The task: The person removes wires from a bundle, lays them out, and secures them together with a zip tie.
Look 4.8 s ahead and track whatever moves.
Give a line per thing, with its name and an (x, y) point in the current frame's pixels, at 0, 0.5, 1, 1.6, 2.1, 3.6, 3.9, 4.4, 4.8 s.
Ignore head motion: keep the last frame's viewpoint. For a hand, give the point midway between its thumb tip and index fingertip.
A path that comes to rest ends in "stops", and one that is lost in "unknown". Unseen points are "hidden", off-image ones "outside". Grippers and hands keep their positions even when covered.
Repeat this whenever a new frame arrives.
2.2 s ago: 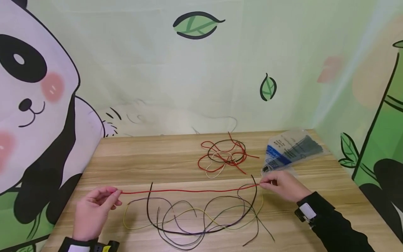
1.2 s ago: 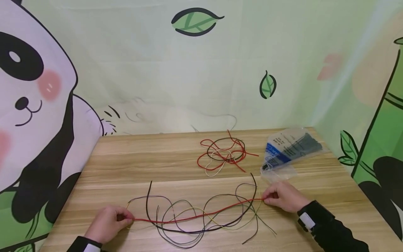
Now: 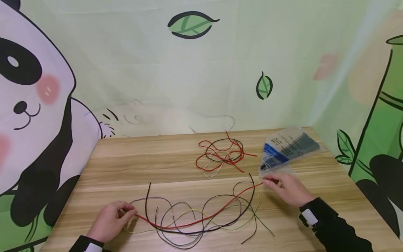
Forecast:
thin white wire: (216, 163) (216, 163) (216, 163) (216, 163) (211, 167) (207, 175) (202, 176) (204, 181) (206, 181)
left hand: (139, 204) (138, 202) (159, 184) (198, 172) (203, 171) (199, 179) (199, 182) (200, 186) (200, 188)
right hand: (256, 175) (256, 171) (225, 176) (217, 164) (219, 163) (200, 172) (198, 176) (203, 176) (205, 176)

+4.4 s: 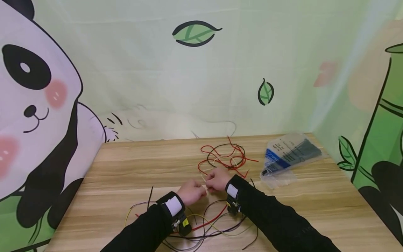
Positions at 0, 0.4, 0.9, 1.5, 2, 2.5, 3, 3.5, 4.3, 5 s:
thin white wire: (206, 184) (208, 184) (208, 186) (208, 188) (205, 191) (203, 196) (193, 197) (184, 201) (175, 182) (185, 191)
left hand: (201, 190) (202, 192) (198, 195) (194, 201) (186, 211) (181, 219) (162, 215) (150, 215) (121, 185) (135, 202)
right hand: (205, 180) (207, 181) (207, 180) (208, 179) (208, 178) (209, 178) (209, 177) (209, 177) (217, 167) (233, 171)

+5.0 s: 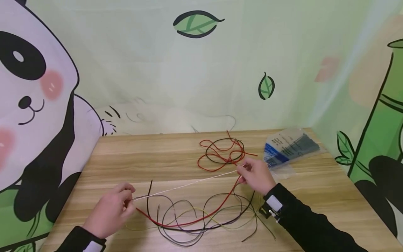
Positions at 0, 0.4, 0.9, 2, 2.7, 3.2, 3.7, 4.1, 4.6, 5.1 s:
thin white wire: (186, 185) (192, 191) (196, 211) (198, 216) stops
long red wire: (220, 158) (220, 158) (220, 158) (220, 158) (220, 158) (220, 158) (220, 158) (220, 158) (220, 155) (225, 150)
left hand: (135, 197) (138, 198) (143, 213) (147, 219) (149, 214) (168, 193) (191, 171) (194, 174) (195, 174) (200, 173)
right hand: (232, 166) (242, 178) (244, 196) (243, 195) (245, 186) (225, 172) (206, 171) (206, 169) (204, 165) (202, 149)

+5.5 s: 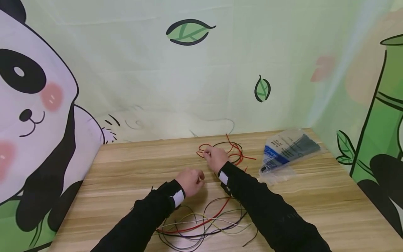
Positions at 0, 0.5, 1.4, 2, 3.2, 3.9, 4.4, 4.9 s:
long red wire: (224, 153) (221, 154) (214, 158) (212, 159) (210, 160) (207, 161) (203, 169) (201, 178)
left hand: (201, 176) (201, 173) (192, 186) (193, 186) (191, 189) (192, 195) (187, 206) (185, 217)
right hand: (201, 152) (197, 155) (194, 177) (195, 175) (197, 170) stops

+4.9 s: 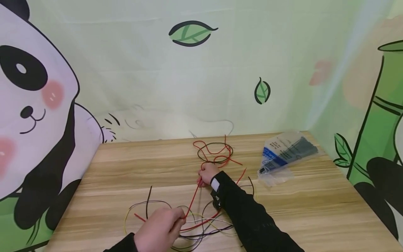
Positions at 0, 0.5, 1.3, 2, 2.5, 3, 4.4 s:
long red wire: (201, 178) (197, 184) (170, 181) (139, 177) (127, 171) (137, 173) (166, 174)
left hand: (185, 217) (170, 219) (113, 198) (49, 190) (32, 184) unknown
right hand: (198, 170) (198, 170) (199, 169) (200, 168) (209, 164) (222, 154) (251, 161)

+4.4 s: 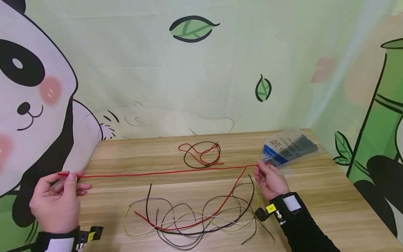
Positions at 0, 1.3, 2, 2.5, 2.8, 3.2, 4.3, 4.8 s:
long red wire: (167, 172) (175, 183) (187, 201) (188, 212) (194, 215) stops
left hand: (81, 168) (86, 178) (102, 203) (103, 218) (112, 218) (116, 211) (119, 198) (155, 178)
right hand: (252, 159) (261, 173) (267, 185) (267, 189) (267, 189) (266, 189) (273, 187) (235, 165)

